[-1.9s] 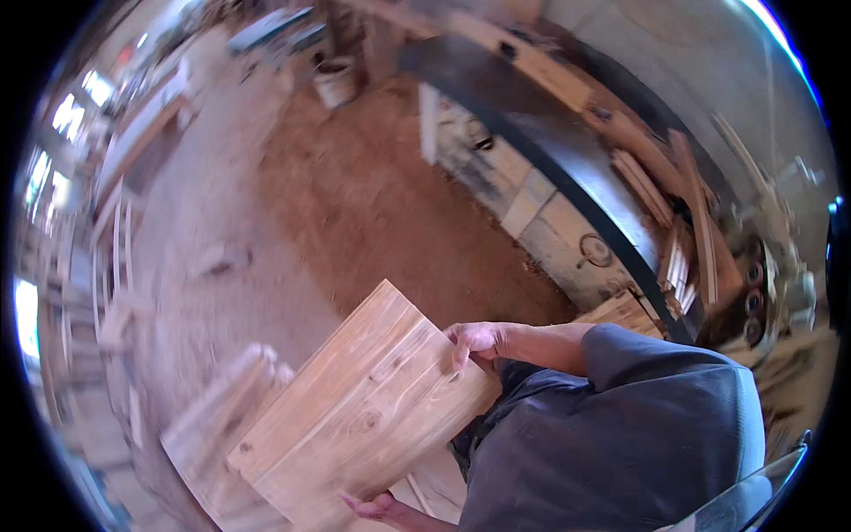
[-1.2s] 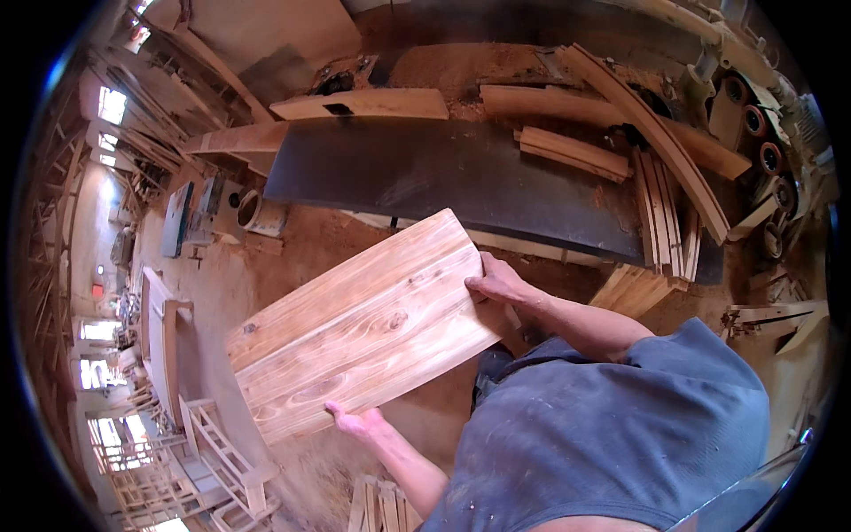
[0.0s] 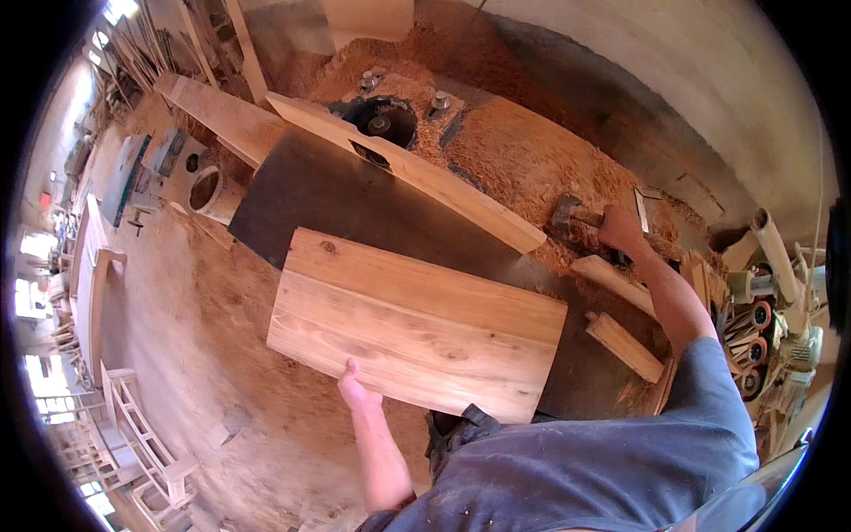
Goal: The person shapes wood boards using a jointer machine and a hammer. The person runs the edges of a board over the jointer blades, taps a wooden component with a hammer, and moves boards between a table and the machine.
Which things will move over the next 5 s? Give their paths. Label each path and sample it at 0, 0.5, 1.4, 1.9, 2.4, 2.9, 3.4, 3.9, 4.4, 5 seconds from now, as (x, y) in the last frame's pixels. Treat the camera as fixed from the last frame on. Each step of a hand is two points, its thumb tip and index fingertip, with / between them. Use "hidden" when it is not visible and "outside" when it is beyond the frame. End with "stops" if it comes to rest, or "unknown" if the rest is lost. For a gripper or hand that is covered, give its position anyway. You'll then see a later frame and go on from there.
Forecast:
wide knotty wooden panel: (415, 326) (397, 310) (397, 310) (397, 310) (397, 310) (397, 310) (397, 310) (397, 310) (397, 310) (406, 335)
hammer with wooden handle: (605, 223) (551, 123) (510, 102) (508, 122) (530, 138) (516, 106) (443, 66) (445, 76) (585, 187) (586, 210)
left hand: (353, 359)/(353, 350) (421, 289)/(384, 265) (500, 187)/(489, 186) (492, 184)/(481, 187) (501, 184)/(492, 186) (497, 185)/(487, 186) (495, 184)/(486, 185) (499, 191)/(490, 182) (310, 291)/(284, 282) (253, 305)/(252, 305)
right hand: (608, 232)/(611, 220) (547, 131)/(540, 125) (499, 110)/(493, 96) (507, 135)/(500, 121) (525, 136)/(526, 134) (518, 115)/(514, 94) (452, 78)/(447, 59) (454, 84)/(453, 69) (572, 186)/(577, 188) (536, 362)/(530, 338)

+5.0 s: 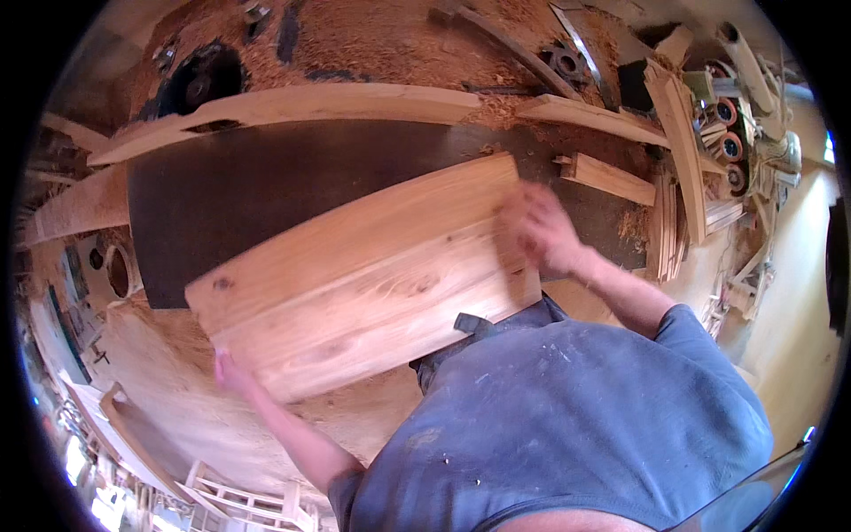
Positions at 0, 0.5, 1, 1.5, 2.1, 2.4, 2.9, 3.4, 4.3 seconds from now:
wide knotty wooden panel: (372, 279) (362, 319) (320, 273) (395, 252) (443, 224) (441, 219) (435, 211) (415, 209) (332, 211)
left hand: (221, 352)/(221, 350) (246, 427)/(252, 427) (201, 363)/(205, 358) (221, 288)/(202, 297) (329, 206)/(267, 213) (361, 196)/(292, 182) (343, 189)/(274, 178) (321, 193)/(247, 180) (252, 196)/(198, 188)
right hand: (524, 236)/(506, 215) (491, 305)/(497, 298) (421, 235)/(417, 199) (526, 233)/(534, 202) (570, 242)/(570, 210) (564, 242)/(563, 209) (551, 233)/(550, 204) (534, 235)/(534, 202) (466, 236)/(469, 189)

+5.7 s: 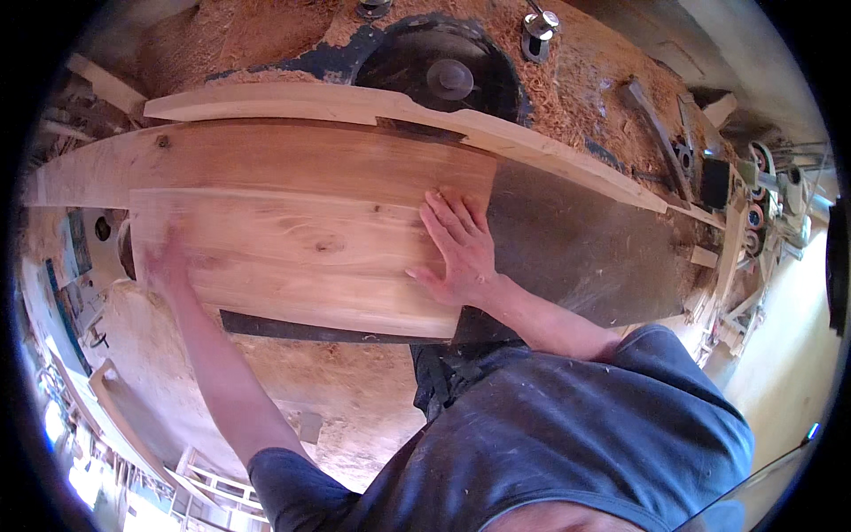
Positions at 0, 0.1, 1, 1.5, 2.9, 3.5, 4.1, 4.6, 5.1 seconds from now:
wide knotty wooden panel: (308, 226) (287, 229) (210, 298) outside (678, 393) (637, 364) (595, 355) (580, 311) (561, 291)
left hand: (174, 224)/(151, 242) (158, 263)/(145, 268) (146, 370)/(155, 358) outside (662, 402)/(667, 399) (628, 408)/(637, 401) (563, 421)/(585, 403) (584, 309)/(593, 286) (409, 324)/(360, 351)
right hand: (419, 270)/(428, 207) (398, 270)/(404, 206) (335, 337)/(332, 284) (554, 317)/(552, 301) (705, 414)/(712, 396) (671, 337)/(676, 313) (649, 312)/(642, 291) (657, 298)/(630, 295) (632, 311)/(636, 294)

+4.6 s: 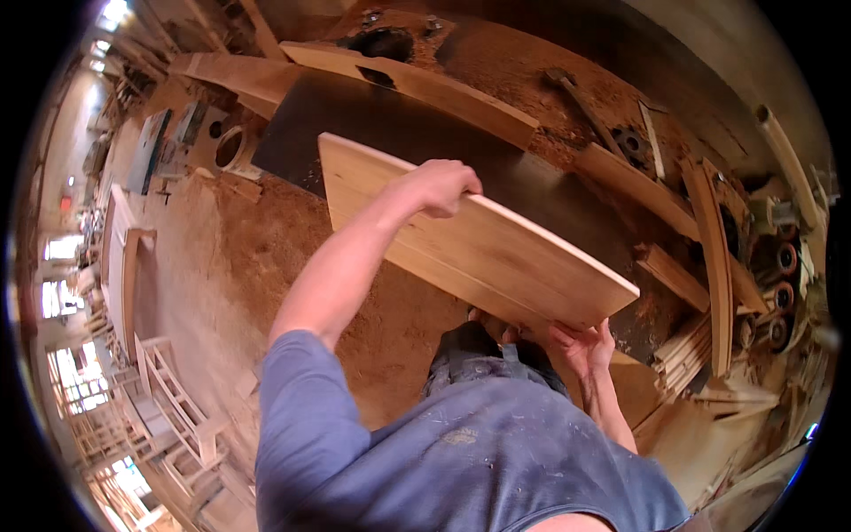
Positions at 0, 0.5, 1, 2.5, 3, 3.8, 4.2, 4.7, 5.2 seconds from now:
wide knotty wooden panel: (472, 246) (473, 239) (482, 218) (482, 203) (465, 195) (418, 170) (389, 154) (396, 157) (388, 155)
left hand: (444, 198)/(471, 198) (348, 214)/(310, 218) (375, 181)/(329, 186) (417, 159)/(386, 129) (400, 152)/(372, 125) (357, 130)/(333, 108) (341, 123)/(318, 103) (363, 131)/(337, 108) (379, 145)/(353, 120)
right hand: (606, 315)/(575, 307) (568, 319)/(569, 289) (581, 297)/(582, 271) (576, 287)/(581, 264) (558, 276)/(565, 253) (502, 240)/(516, 209) (472, 221)/(487, 189) (468, 210)/(479, 177) (454, 211)/(466, 178)

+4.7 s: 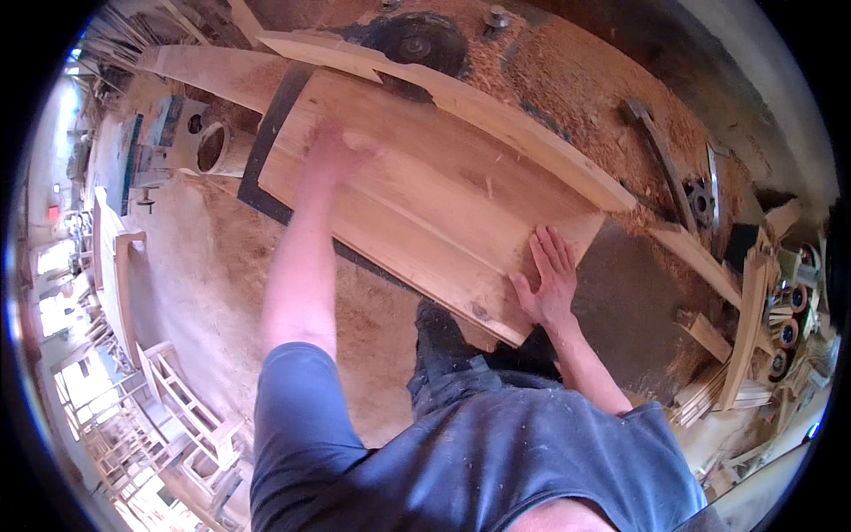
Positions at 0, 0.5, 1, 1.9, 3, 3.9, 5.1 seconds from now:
wide knotty wooden panel: (425, 199) (419, 198) (363, 168) (289, 133) (461, 271) (479, 303) (466, 290)
short grooved wooden rail with tenons: (706, 335) (706, 335) (706, 335) (706, 335) (706, 335) (606, 352) (518, 355)
left hand: (374, 154)/(335, 121) (400, 181)/(362, 144) (342, 158)/(314, 125) (222, 152)/(231, 155) (356, 288)/(367, 281) (438, 346)/(439, 335) (479, 379)/(431, 376)
right hand: (519, 274)/(535, 237) (503, 276)/(520, 239) (442, 246)/(459, 203) (326, 181)/(338, 140) (553, 358)/(562, 338) (607, 350)/(593, 330) (578, 325)/(570, 284)

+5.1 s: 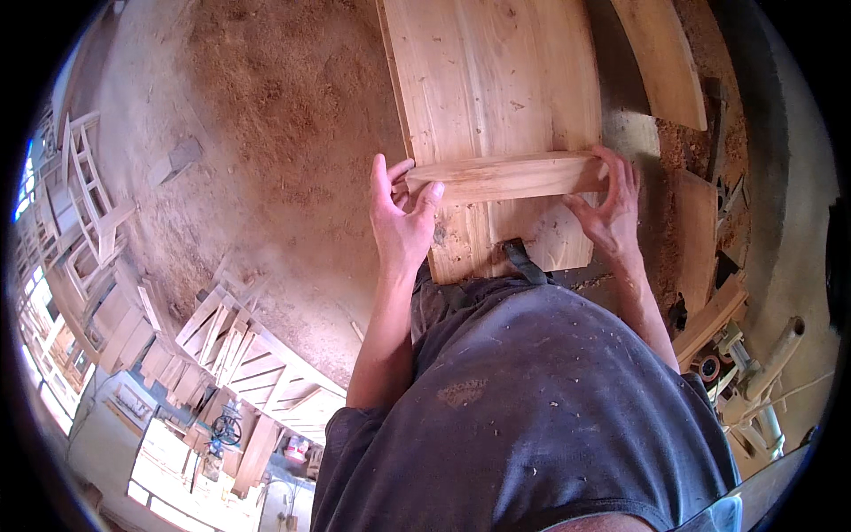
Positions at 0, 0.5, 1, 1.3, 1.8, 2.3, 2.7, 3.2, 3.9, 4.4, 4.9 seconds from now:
short grooved wooden rail with tenons: (507, 178) (510, 177) (516, 174) (519, 168) (517, 165) (511, 169) (512, 169) (511, 163) (518, 154) (514, 135) (510, 136)
left hand: (437, 185)/(375, 157) (441, 183)/(371, 151) (424, 186)/(364, 153) (420, 187)/(355, 158) (415, 180)/(360, 151) (440, 173)/(375, 151) (444, 177)/(376, 147) (421, 177)/(367, 147) (401, 152)/(361, 141) (393, 155)/(354, 138) (396, 159)/(341, 142)
right hand: (576, 199)/(598, 149) (603, 178)/(617, 150) (590, 181)/(610, 147) (588, 173)/(608, 141) (586, 175)/(610, 141) (609, 175)/(622, 142) (612, 174)/(627, 142) (591, 176)/(615, 139) (596, 157)/(603, 138) (578, 144)/(606, 120) (584, 144)/(610, 127)

